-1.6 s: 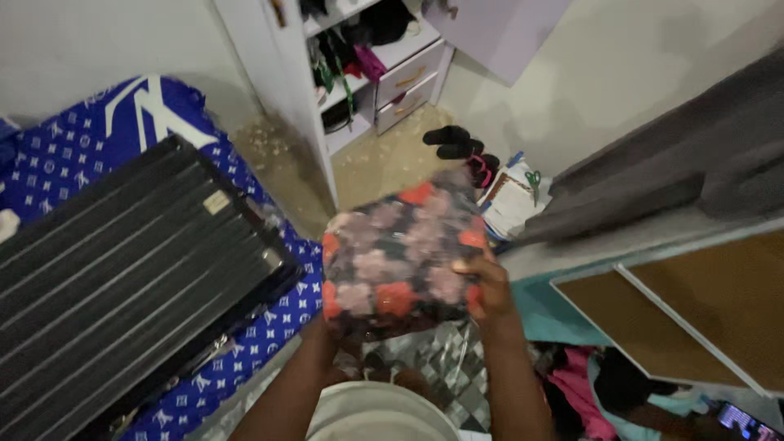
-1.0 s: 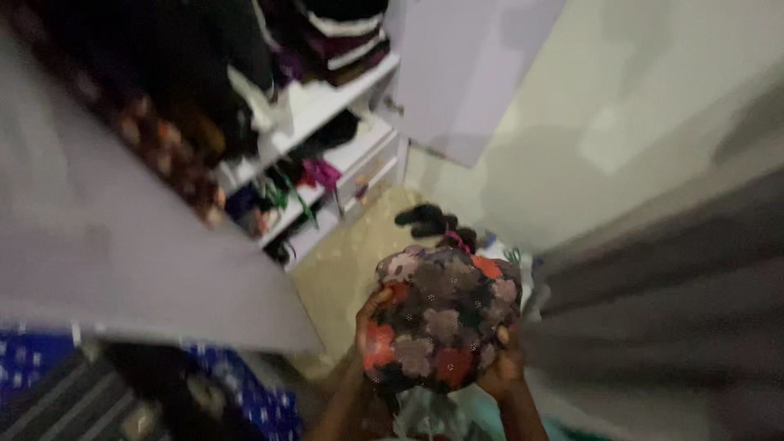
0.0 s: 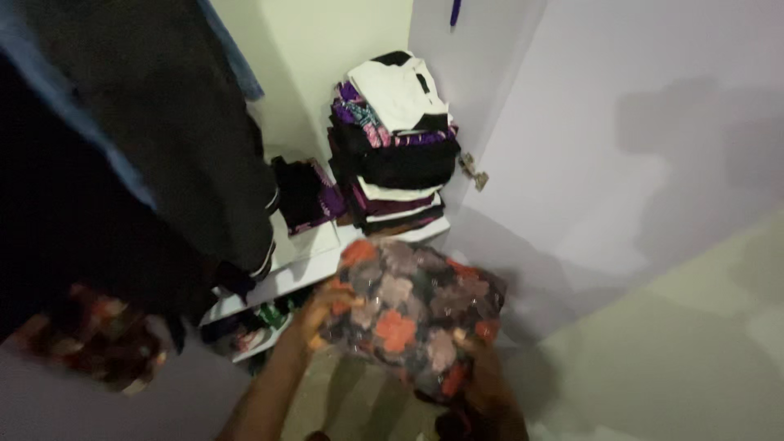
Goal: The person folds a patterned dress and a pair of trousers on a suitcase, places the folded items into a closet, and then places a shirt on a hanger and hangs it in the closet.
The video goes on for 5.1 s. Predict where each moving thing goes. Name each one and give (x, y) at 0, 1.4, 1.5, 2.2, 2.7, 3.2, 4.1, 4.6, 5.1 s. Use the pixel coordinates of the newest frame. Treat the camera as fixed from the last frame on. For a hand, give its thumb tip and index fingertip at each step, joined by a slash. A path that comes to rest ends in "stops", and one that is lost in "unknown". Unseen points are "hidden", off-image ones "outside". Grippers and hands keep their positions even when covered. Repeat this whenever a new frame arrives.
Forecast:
folded floral dress: (410, 312) (426, 26) (425, 35) (420, 48) (409, 34) (409, 34) (409, 34) hidden hidden
orange plastic hanger: hidden hidden hidden outside outside outside outside (129, 218) outside
left hand: (352, 307)/(348, 302) (436, 39)/(425, 5) (435, 42)/(422, 10) (419, 31)/(407, 17) outside outside outside outside outside
right hand: (457, 334)/(447, 324) (440, 26)/(450, 8) (441, 34)/(452, 17) (439, 62)/(454, 41) outside outside outside outside/(15, 106) outside

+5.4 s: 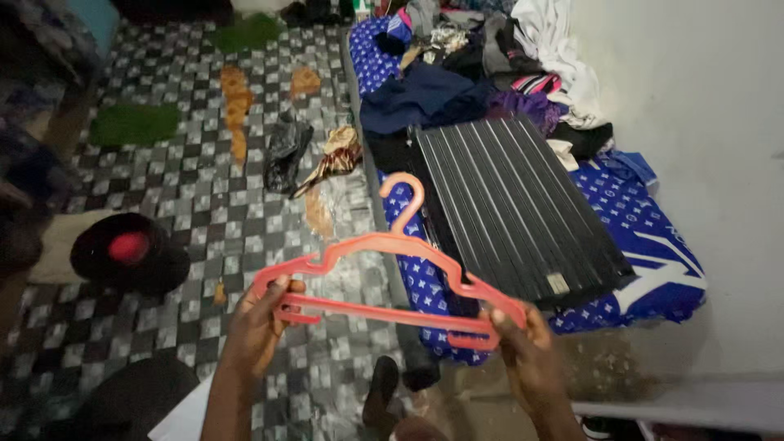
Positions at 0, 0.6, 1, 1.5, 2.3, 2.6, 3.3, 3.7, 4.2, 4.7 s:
orange plastic hanger: (390, 272) (320, 140) (348, 102) (427, 105) (480, 94) (466, 101) (451, 82) (463, 104) (475, 136) (360, 127)
navy blue shirt: (423, 98) (423, 98) (423, 98) (423, 98) (420, 70) (436, 82) (403, 89) (396, 107) (395, 122) (334, 46)
left hand: (276, 272)/(286, 270) (243, 132)/(248, 128) (279, 63)/(288, 60) (381, 47)/(388, 45) (454, 54)/(452, 53) (455, 63)/(456, 60) (429, 47)/(425, 62) (403, 80)/(399, 94) (389, 63)/(394, 78) outside
right hand: (497, 309)/(496, 301) (379, 182)/(383, 183) (368, 134)/(376, 137) (424, 115)/(431, 117) (476, 39)/(475, 46) (469, 50)/(465, 58) (429, 60)/(440, 62) (422, 73)/(435, 72) (410, 103)/(425, 101) (342, 86)/(343, 91)

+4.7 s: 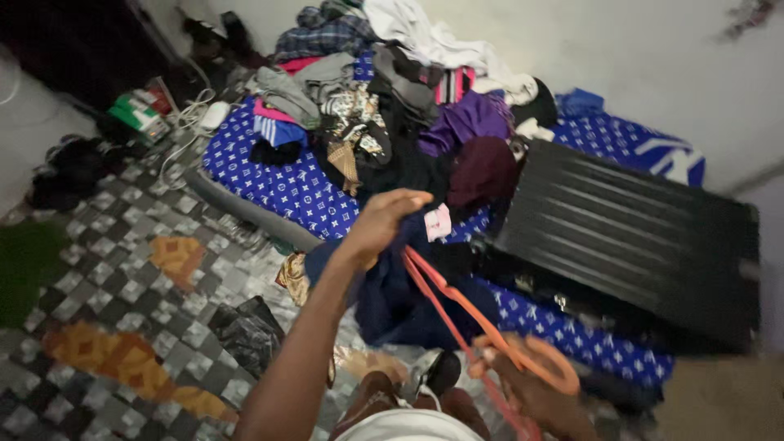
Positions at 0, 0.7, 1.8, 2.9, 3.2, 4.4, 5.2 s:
orange plastic hanger: (478, 331) (466, 393) (609, 382) (561, 427) (532, 440) outside outside
navy blue shirt: (404, 294) (402, 334) (532, 359) (490, 396) (515, 377) outside outside
left hand: (420, 204)/(431, 200) (472, 308)/(473, 288) (524, 437)/(520, 403) (539, 409)/(524, 380) (545, 410)/(540, 395) outside outside
right hand: (495, 349)/(481, 342) (470, 385)/(478, 356) (634, 375)/(652, 343) (571, 440)/(563, 417) outside/(535, 436) outside outside

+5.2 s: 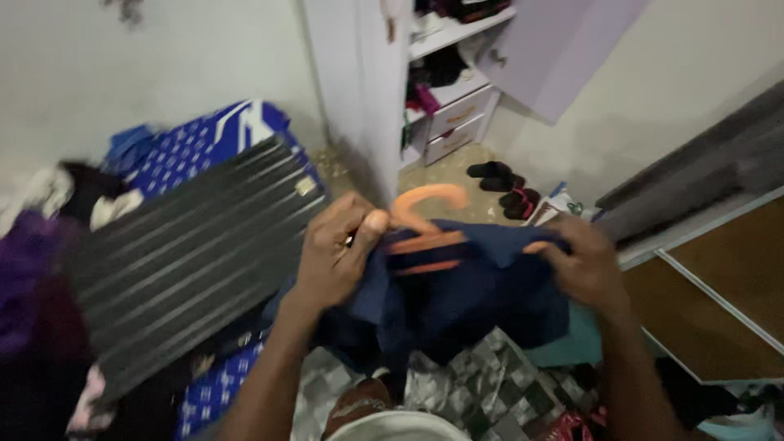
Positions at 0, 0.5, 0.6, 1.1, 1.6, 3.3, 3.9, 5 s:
orange plastic hanger: (425, 245) (541, 63) (560, 24) outside outside outside hidden hidden
navy blue shirt: (441, 294) (493, 137) (512, 104) outside outside outside outside outside
left hand: (379, 221)/(376, 224) (425, 91)/(415, 87) (450, 58)/(435, 60) outside outside outside outside outside
right hand: (530, 248)/(538, 237) (626, 104)/(643, 114) (639, 66)/(658, 72) (616, 18)/(618, 20) outside outside outside outside

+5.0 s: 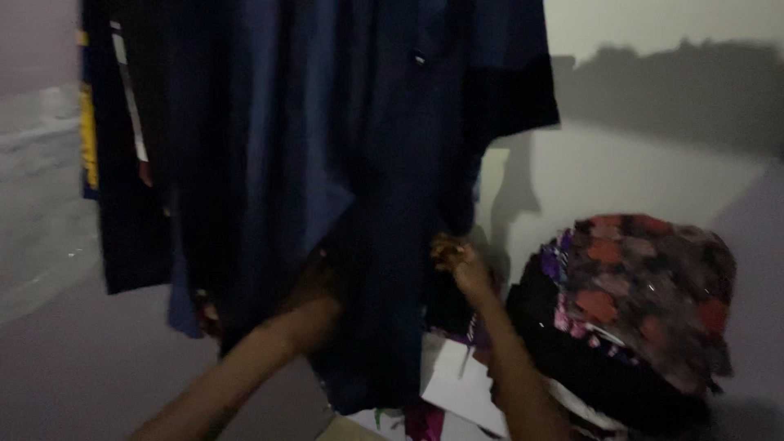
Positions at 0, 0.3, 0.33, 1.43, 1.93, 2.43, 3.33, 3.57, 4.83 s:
left hand: (336, 319)/(348, 297) (377, 371)/(397, 352) (380, 372)/(400, 355) unknown
right hand: (455, 241)/(448, 237) (483, 249)/(477, 248) (487, 253)/(481, 252) unknown

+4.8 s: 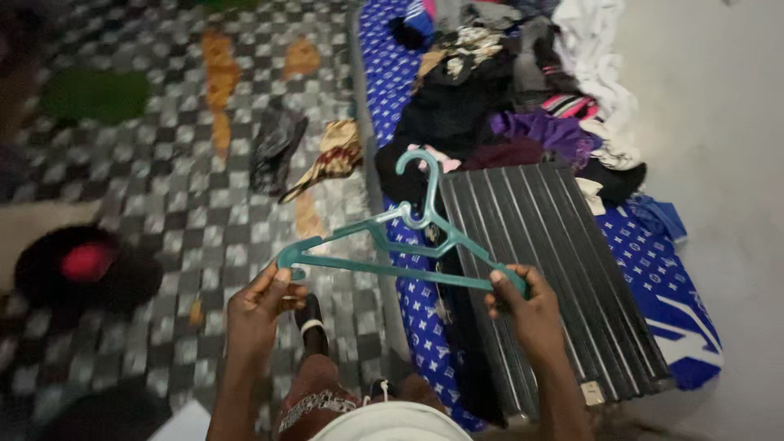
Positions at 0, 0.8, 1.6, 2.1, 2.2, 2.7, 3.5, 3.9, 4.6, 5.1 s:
teal plastic hanger: (410, 245) (397, 105) (478, 19) (491, 5) outside (481, 7) (502, 39) (484, 62) outside (594, 128)
black garment: (447, 110) (447, 110) (447, 110) (447, 110) (447, 110) (447, 110) (465, 81) (488, 29) (517, 12) (516, 34)
left hand: (284, 269)/(284, 254) (311, 62)/(319, 63) outside outside outside outside (483, 38)/(478, 38) (479, 18)/(475, 21) outside (503, 99)/(501, 96)
right hand: (495, 272)/(497, 272) (432, 155)/(434, 166) (515, 42)/(517, 55) (503, 29)/(507, 41) (491, 17)/(496, 29) (484, 10)/(483, 22) (497, 39)/(494, 49) (485, 58)/(481, 67) outside (564, 126)/(570, 135)

